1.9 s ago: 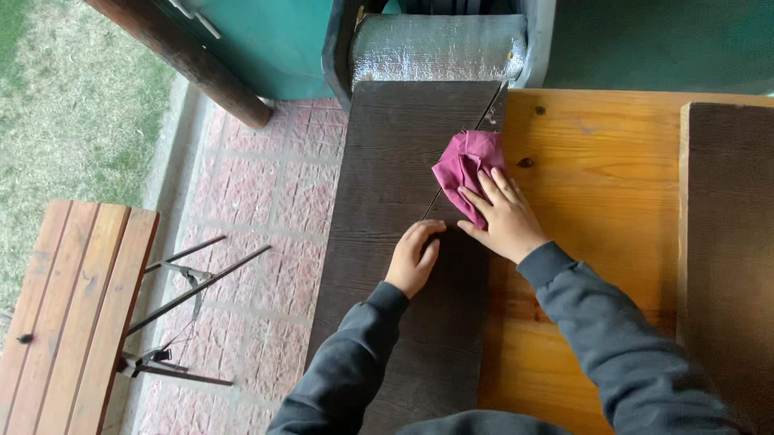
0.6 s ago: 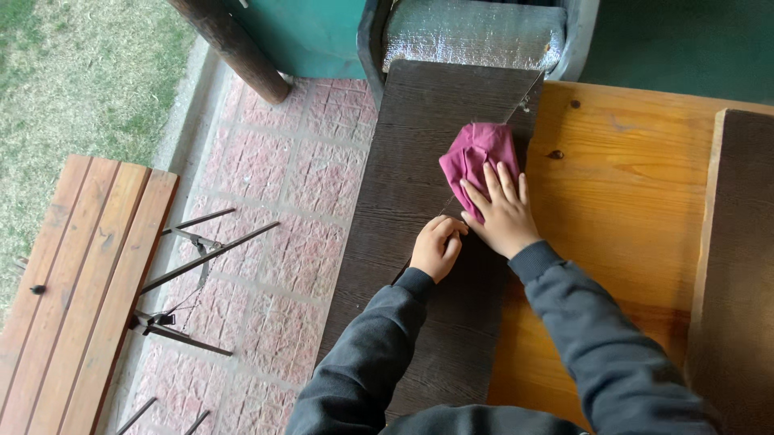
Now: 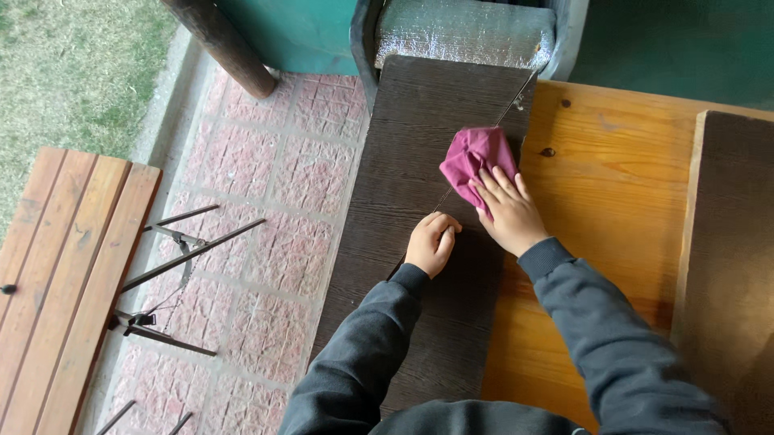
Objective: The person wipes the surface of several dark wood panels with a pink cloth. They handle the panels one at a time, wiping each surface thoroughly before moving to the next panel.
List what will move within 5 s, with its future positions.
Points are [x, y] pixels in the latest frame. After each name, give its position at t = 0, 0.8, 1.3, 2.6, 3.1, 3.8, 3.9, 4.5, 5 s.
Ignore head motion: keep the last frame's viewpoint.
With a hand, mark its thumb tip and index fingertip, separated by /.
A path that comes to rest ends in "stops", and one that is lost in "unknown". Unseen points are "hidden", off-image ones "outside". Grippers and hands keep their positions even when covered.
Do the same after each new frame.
pink cloth: [478, 164] [479, 177] [484, 174] [475, 202] [457, 216] [459, 244] [465, 240] [443, 276] [439, 283]
left hand: [453, 227]/[459, 230] [456, 231]/[457, 231] [456, 235]/[458, 233] [441, 295]/[444, 291] [441, 295]/[441, 293] [433, 281]/[438, 281] [431, 286]/[436, 284] [404, 321]/[410, 314] [402, 302]/[412, 297]
right hand: [474, 212]/[468, 186] [477, 222]/[466, 199] [470, 221]/[462, 194] [458, 250]/[450, 224] [450, 266]/[441, 233] [438, 297]/[442, 258] [440, 296]/[441, 258] [429, 345]/[428, 296] [420, 319]/[429, 280]

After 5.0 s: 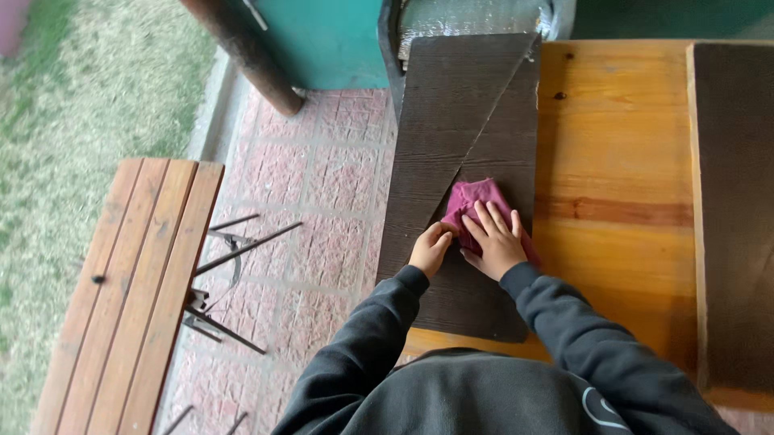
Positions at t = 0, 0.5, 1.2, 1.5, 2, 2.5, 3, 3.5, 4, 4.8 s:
pink cloth: [480, 215] [491, 219] [493, 205] [482, 216] [479, 224] [476, 208] [478, 204] [476, 216] [475, 230] [478, 232]
left hand: [449, 233]/[457, 229] [456, 259]/[465, 249] [457, 255]/[465, 252] [460, 257]/[463, 253] [458, 257]/[462, 254] [457, 254]/[461, 252] [458, 256]/[461, 253] [447, 267]/[453, 265] [444, 270]/[449, 271] [442, 270]/[448, 272]
right hand: [466, 249]/[470, 214] [471, 251]/[478, 217] [478, 245]/[470, 212] [474, 251]/[463, 220] [474, 254]/[457, 219] [469, 238]/[451, 209] [466, 229]/[455, 197] [459, 234]/[454, 204] [458, 248]/[452, 217] [470, 258]/[456, 234]

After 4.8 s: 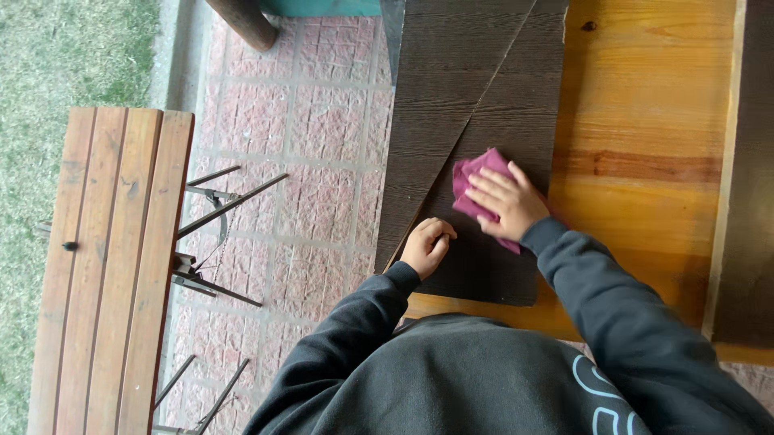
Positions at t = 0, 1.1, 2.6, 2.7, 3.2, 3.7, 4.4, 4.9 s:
pink cloth: [487, 192] [495, 210] [485, 231] [477, 245] [465, 239] [463, 241] [467, 233] [444, 250]
left hand: [449, 236]/[455, 238] [440, 222]/[452, 224] [437, 225]/[447, 223] [429, 228]/[437, 225] [425, 256]/[432, 253] [423, 270]/[430, 265] [407, 279]/[416, 276] [372, 291]/[380, 290]
right hand: [478, 220]/[463, 195] [473, 230]/[473, 200] [471, 248]/[472, 215] [467, 271]/[460, 241] [456, 266]/[439, 236] [456, 266]/[440, 238] [453, 252]/[437, 232] [440, 263]/[418, 257]

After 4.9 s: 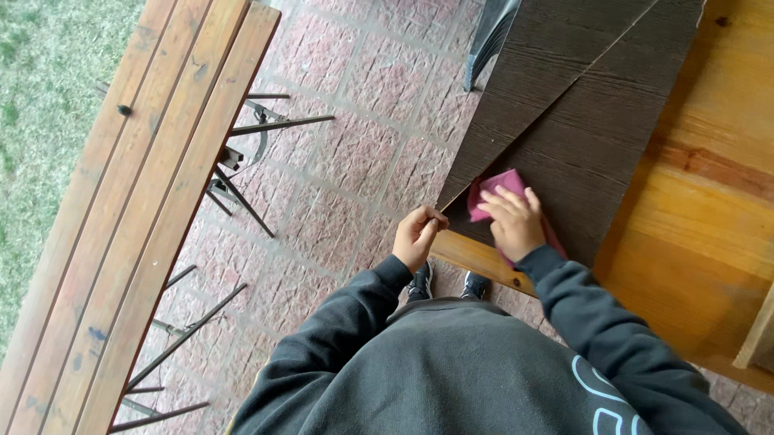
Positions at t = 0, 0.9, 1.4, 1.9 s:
pink cloth: [507, 208] [508, 259] [507, 251] [575, 276]
left hand: [436, 218]/[446, 219] [431, 200]/[442, 202] [481, 243]/[492, 239] [552, 258]/[559, 257]
right hand: [497, 220]/[478, 208] [510, 252]/[506, 232] [572, 248]/[548, 233] [631, 324]/[619, 289]

